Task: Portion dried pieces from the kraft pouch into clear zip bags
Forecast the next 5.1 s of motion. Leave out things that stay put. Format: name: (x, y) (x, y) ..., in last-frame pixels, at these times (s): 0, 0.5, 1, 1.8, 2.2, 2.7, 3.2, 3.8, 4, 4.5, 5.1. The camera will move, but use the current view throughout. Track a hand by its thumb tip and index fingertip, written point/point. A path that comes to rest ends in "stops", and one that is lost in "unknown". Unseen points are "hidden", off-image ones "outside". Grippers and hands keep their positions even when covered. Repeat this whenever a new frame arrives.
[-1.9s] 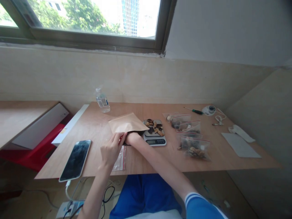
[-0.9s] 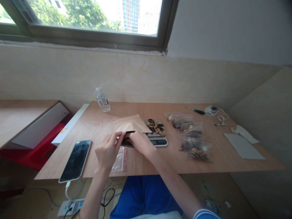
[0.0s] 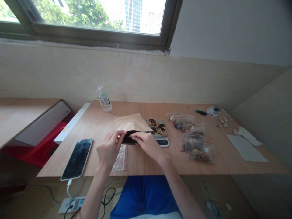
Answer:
kraft paper pouch with red label: (132, 125) (127, 122) (121, 115) stops
clear zip bag with red seal: (120, 159) (120, 159) (120, 159) (115, 153) (115, 153) (132, 152) (139, 145) (140, 142) stops
left hand: (125, 134)/(123, 133) (114, 120)/(112, 121) (107, 110)/(105, 105) (123, 152)/(123, 148) (126, 151)/(125, 153) (137, 156)/(137, 157) (129, 148)/(128, 151) (136, 139)/(136, 141) (136, 139)/(137, 141) (139, 139)/(137, 143) (138, 139)/(137, 144)
right hand: (133, 138)/(126, 137) (156, 133)/(152, 132) (153, 144)/(148, 141) (140, 168)/(133, 167) (139, 169)/(132, 168) (137, 155)/(137, 155) (155, 146)/(153, 147) (161, 133)/(158, 131) (163, 132)/(160, 129) (146, 141)/(143, 131) (168, 138)/(168, 135)

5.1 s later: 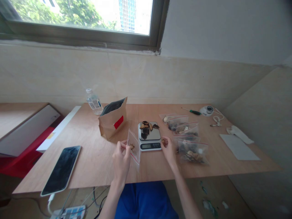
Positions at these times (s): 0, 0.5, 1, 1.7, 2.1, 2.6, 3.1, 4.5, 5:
clear zip bag with red seal: (132, 148) (131, 147) (124, 146) (124, 147) (126, 146) (129, 147) (131, 150) (129, 148) (129, 147)
pile of dried brown pieces: (148, 128) (148, 128) (148, 128) (146, 128) (146, 127) (146, 127) (130, 143) (128, 146) (128, 145)
small bunch of dried slices: hidden hidden hidden hidden hidden (144, 124) (144, 124) (138, 129) hidden
left hand: (128, 145)/(126, 150) (126, 143)/(125, 148) (119, 143)/(119, 148) (119, 145)/(120, 150) (120, 144)/(121, 148) (123, 143)/(124, 148) (126, 143)/(127, 146) (122, 144)/(123, 148) (119, 145)/(121, 148)
right hand: (161, 140)/(162, 138) (145, 130)/(143, 125) (139, 168)/(136, 163) (141, 132)/(141, 125) (148, 132)/(147, 127) (151, 128)/(146, 125) (133, 140)/(128, 141) (132, 127)/(129, 126) (142, 127)/(134, 126)

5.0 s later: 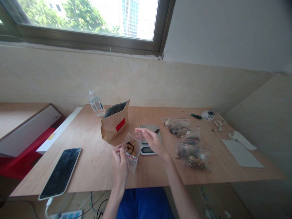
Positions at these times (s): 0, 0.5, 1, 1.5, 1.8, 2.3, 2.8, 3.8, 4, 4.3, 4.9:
clear zip bag with red seal: (130, 150) (130, 151) (130, 153) (131, 153) (139, 158) (144, 158) (144, 159) stops
left hand: (121, 148)/(122, 151) (121, 150)/(121, 151) (120, 151)/(121, 152) (123, 155)/(124, 156) (125, 151)/(124, 147) (130, 150)/(132, 149) (129, 151)/(131, 151) (133, 151)/(134, 152) (134, 151)/(135, 153) (136, 153)/(137, 152) (138, 155)/(139, 153)
right hand: (144, 131)/(136, 129) (157, 133)/(155, 130) (144, 146)/(139, 140) (138, 159)/(135, 150) (152, 151)/(146, 152) (158, 149)/(157, 148) (161, 149)/(157, 148) (159, 150)/(157, 150) (160, 150)/(158, 150) (155, 151)/(154, 150) (153, 153)/(153, 150)

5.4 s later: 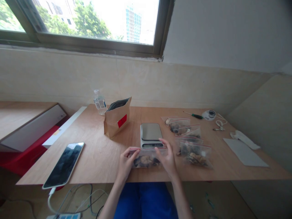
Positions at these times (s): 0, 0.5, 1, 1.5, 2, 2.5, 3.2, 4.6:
kraft paper pouch with red label: (117, 118) (117, 118) (117, 118) (117, 118) (117, 118) (117, 118) (117, 117) (120, 123)
clear zip bag with red seal: (146, 158) (143, 161) (143, 161) (176, 136) (176, 134) (176, 131) (162, 135) (177, 139)
left hand: (139, 150)/(140, 150) (141, 154)/(143, 155) (132, 152)/(137, 158) (127, 150)/(133, 154) (129, 154)/(134, 160) (128, 154)/(132, 158) (117, 132)/(108, 127) (117, 140)/(113, 132)
right hand: (156, 147)/(157, 140) (147, 151)/(146, 157) (151, 156)/(147, 159) (182, 131)/(178, 132) (181, 140)/(184, 132) (178, 151)/(186, 142) (167, 147)/(164, 140) (185, 156)/(183, 152)

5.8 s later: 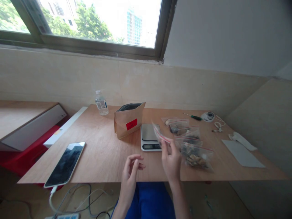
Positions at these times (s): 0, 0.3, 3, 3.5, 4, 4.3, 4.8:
clear zip bag with red seal: (162, 136) (127, 153) (124, 142) (127, 143) stops
small bunch of dried slices: hidden hidden hidden hidden (130, 134) (133, 130) (130, 102)
left hand: (137, 159)/(139, 158) (126, 150)/(131, 156) (122, 145)/(122, 138) (121, 144)/(126, 139) unknown
right hand: (164, 142)/(161, 139) (138, 157)/(134, 155) (121, 147)/(118, 141) (128, 140)/(124, 136) (131, 137)/(127, 135) (134, 130)/(132, 127) (131, 101)/(130, 98)

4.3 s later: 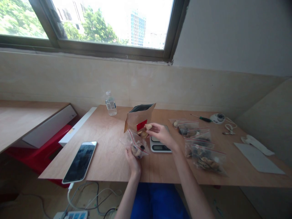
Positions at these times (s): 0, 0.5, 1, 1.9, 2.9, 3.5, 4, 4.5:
small bunch of dried slices: (145, 130) (143, 102) (143, 109) hidden hidden hidden hidden hidden
small bunch of dried slices: hidden hidden hidden (140, 146) (153, 104) hidden hidden hidden
left hand: (129, 147)/(131, 146) (130, 146)/(132, 147) (130, 146)/(133, 145) (139, 153)/(133, 145) (133, 150)/(132, 145) stops
right hand: (146, 131)/(144, 127) (144, 102)/(142, 99) (144, 108)/(140, 103) (139, 156)/(135, 148) (147, 102)/(145, 101) (138, 107)/(135, 106) (138, 146)/(135, 145) (134, 155)/(135, 147)

